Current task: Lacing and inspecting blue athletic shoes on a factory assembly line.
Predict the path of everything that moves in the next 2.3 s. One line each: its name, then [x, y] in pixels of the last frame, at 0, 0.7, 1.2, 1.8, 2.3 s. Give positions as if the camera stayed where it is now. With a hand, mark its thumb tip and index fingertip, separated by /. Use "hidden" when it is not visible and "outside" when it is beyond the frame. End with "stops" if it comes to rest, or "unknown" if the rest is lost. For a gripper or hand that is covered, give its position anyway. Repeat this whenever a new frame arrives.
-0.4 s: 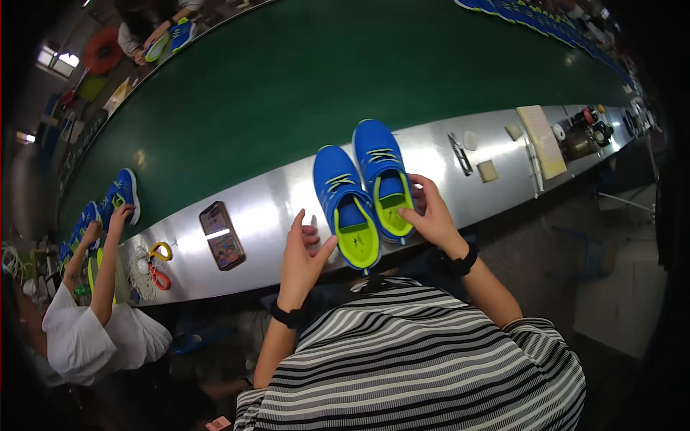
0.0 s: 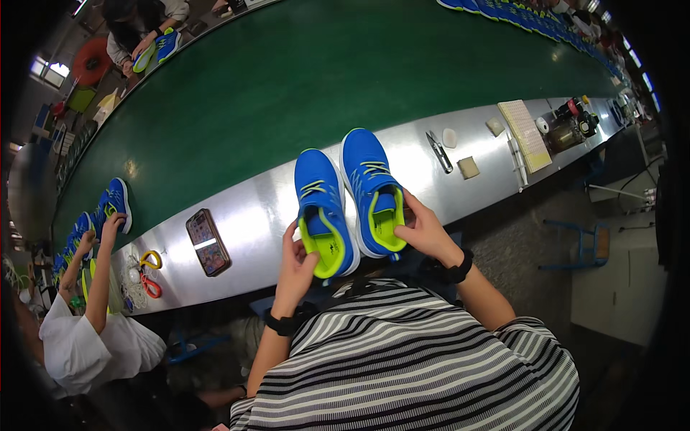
blue athletic shoe with lime lining: [323, 213] [286, 195] [272, 190] [301, 200] [303, 205]
blue athletic shoe with lime lining: [372, 193] [360, 173] [346, 170] [346, 187] [343, 190]
left hand: [316, 253]/[298, 223] [292, 258]/[266, 217] [288, 255]/[251, 214] [296, 231]/[276, 208] [269, 232]/[284, 221]
right hand: [395, 229]/[392, 191] [386, 234]/[380, 181] [379, 228]/[380, 167] [358, 210]/[365, 171] [345, 223]/[331, 223]

